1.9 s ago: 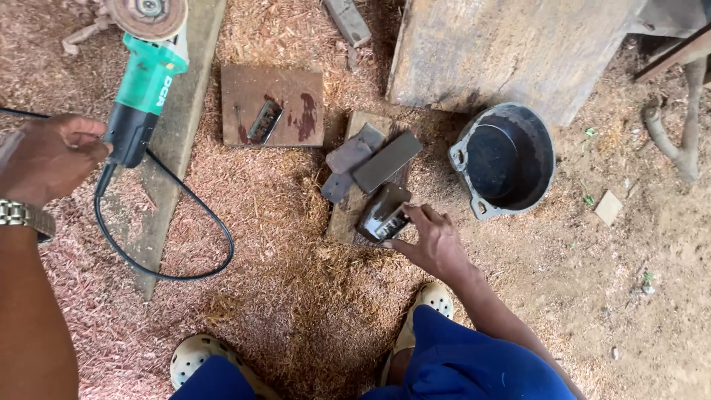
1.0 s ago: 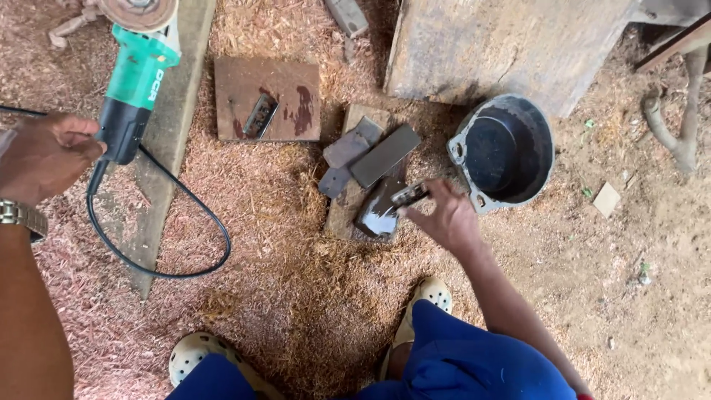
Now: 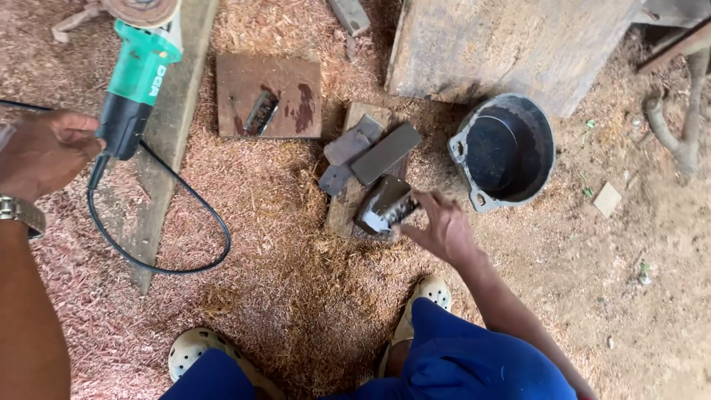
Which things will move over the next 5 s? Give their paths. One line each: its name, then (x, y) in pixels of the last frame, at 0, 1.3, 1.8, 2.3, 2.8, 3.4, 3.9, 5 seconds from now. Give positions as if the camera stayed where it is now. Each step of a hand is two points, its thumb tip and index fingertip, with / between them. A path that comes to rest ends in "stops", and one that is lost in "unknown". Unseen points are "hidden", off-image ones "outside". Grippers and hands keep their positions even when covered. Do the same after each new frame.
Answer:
slotted metal planer blade in holder: (401, 210) (391, 229) (409, 198) (392, 219) (394, 221) (406, 202) (386, 229) (384, 231)
right hand: (392, 233)/(410, 197) (386, 251)/(401, 210) (402, 218)/(422, 184) (392, 232)/(412, 195) (386, 244)/(403, 201) (403, 214)/(425, 185) (385, 246)/(402, 207) (383, 244)/(400, 206)

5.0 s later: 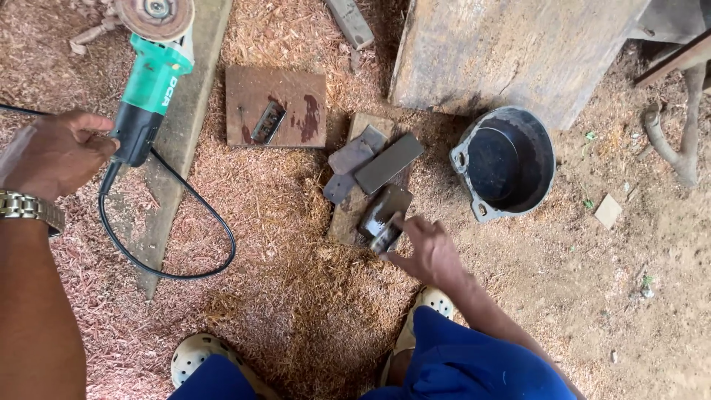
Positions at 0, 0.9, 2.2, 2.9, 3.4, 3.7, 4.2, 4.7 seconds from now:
slotted metal planer blade in holder: (386, 237) (397, 228) (402, 213) (383, 247) (397, 225) (385, 243) (389, 239) (428, 219)
left hand: (116, 147)/(104, 132) (117, 150)/(108, 136) (121, 116)/(112, 103) (136, 67)/(135, 48) (155, 54)/(154, 30) (160, 48)/(159, 23) (195, 45)/(172, 34) (287, 85)/(293, 68)
right hand: (384, 250)/(402, 212) (389, 249)/(403, 208) (395, 238)/(412, 202) (381, 269)/(392, 226) (389, 253)/(401, 209) (387, 256)/(401, 215) (387, 259)/(402, 216) (450, 226)/(426, 227)

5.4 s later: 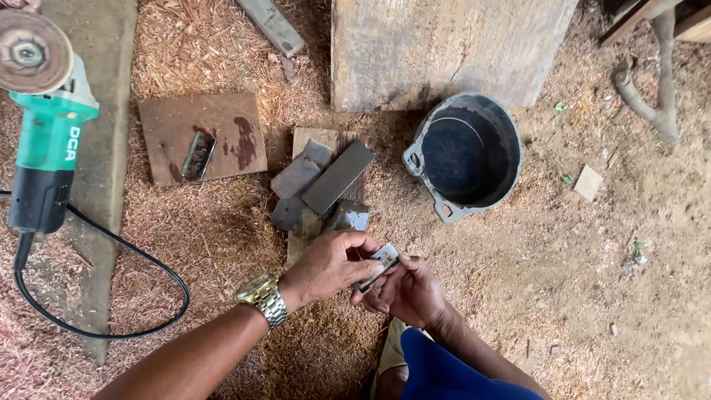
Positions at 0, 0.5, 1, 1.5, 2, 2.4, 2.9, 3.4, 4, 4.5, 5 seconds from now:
slotted metal planer blade in holder: (379, 264) (361, 243) (368, 240) (351, 250) (351, 243) (355, 244) (379, 218) (378, 213) (349, 253) (352, 249) (342, 261)
left hand: (382, 267)/(376, 264) (363, 252)/(357, 238) (363, 255)/(361, 232) (316, 214)/(320, 194) (270, 200)/(279, 186) (233, 198)/(254, 179) (187, 191)/(185, 163) (130, 203)/(127, 178) (136, 207)/(136, 184) stops
right hand: (405, 254)/(365, 275) (347, 292)/(375, 223) (352, 286)/(380, 222) (344, 276)/(369, 224) (341, 265)/(360, 221) (345, 260)/(364, 222) (363, 225)/(396, 193) (367, 232)/(396, 196) (345, 277)/(367, 234) (357, 266)/(379, 219) (341, 290)/(340, 242)

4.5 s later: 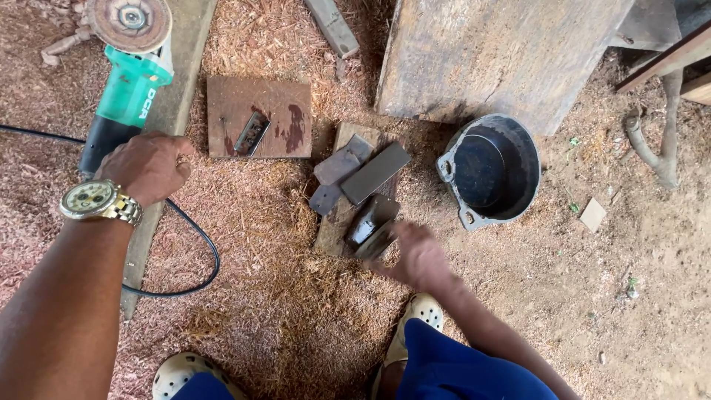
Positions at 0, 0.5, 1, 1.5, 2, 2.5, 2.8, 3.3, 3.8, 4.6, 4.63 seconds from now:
slotted metal planer blade in holder: (375, 241) (370, 249) (494, 168) (470, 177) (490, 187) (367, 252) (412, 205) (411, 205) (410, 204) (370, 248) (384, 235)
left hand: (187, 171)/(191, 152) (189, 168)/(191, 151) (186, 171)/(187, 151) (178, 171)/(178, 151) (181, 170)/(181, 151) (172, 173)/(171, 151) (170, 170)/(169, 148) (180, 168)/(178, 147) (182, 165)/(183, 146) stops
right hand: (380, 257)/(404, 217) (366, 276)/(370, 231) (481, 167)/(512, 164) (465, 179)/(490, 168) (476, 191)/(508, 186) (360, 274)/(382, 229) (399, 223)/(427, 195) (401, 221)/(427, 195) (401, 218)/(428, 197) (363, 266)/(383, 231) (372, 255)/(393, 222)

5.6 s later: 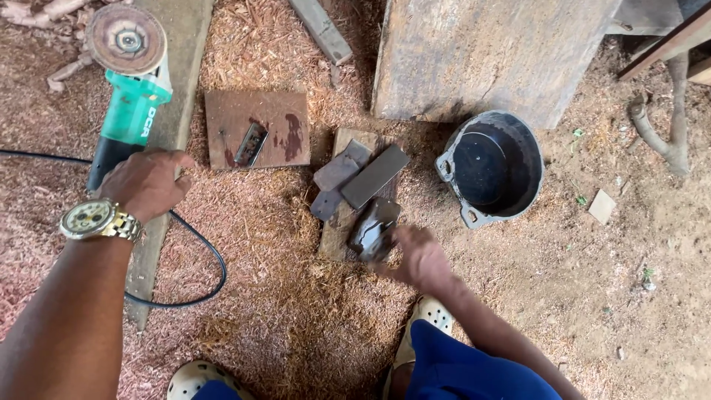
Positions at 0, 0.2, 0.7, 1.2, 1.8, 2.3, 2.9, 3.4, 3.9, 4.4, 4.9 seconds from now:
slotted metal planer blade in holder: (379, 246) (419, 202) (431, 199) (342, 95) (310, 155) (357, 156) (339, 163) stops
left hand: (190, 183)/(189, 166) (184, 183)/(186, 162) (203, 175)/(202, 158) (258, 40)/(270, 7) (270, 116)/(299, 78) (347, 178)/(380, 131) (358, 180)/(374, 150) (345, 185)/(370, 152) (327, 200)/(375, 156) (331, 191)/(368, 158) (335, 186)/(368, 159)
right hand: (370, 268)/(387, 233) (413, 212)/(434, 194) (421, 217)/(449, 184) (392, 58)/(330, 131) (369, 130)/(290, 174) (390, 143)/(320, 166) (377, 147)/(305, 163) (375, 148)/(299, 163) (378, 153)/(313, 174) (375, 153)/(310, 174) (374, 152)/(308, 172)

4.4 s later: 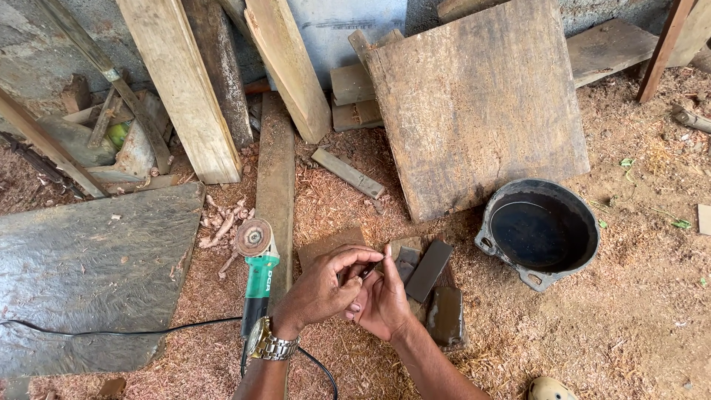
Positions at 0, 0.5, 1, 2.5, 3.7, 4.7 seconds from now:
left hand: (361, 284)/(379, 257) (362, 280)/(378, 258) (360, 279)/(376, 259) (359, 275)/(368, 261) (363, 271)/(363, 265) (373, 276)/(366, 267)
right hand: (394, 251)/(354, 278) (393, 251)/(353, 277) (391, 251)/(352, 279) (384, 253)/(347, 286) (380, 255)/(334, 263) (379, 257)/(337, 271)

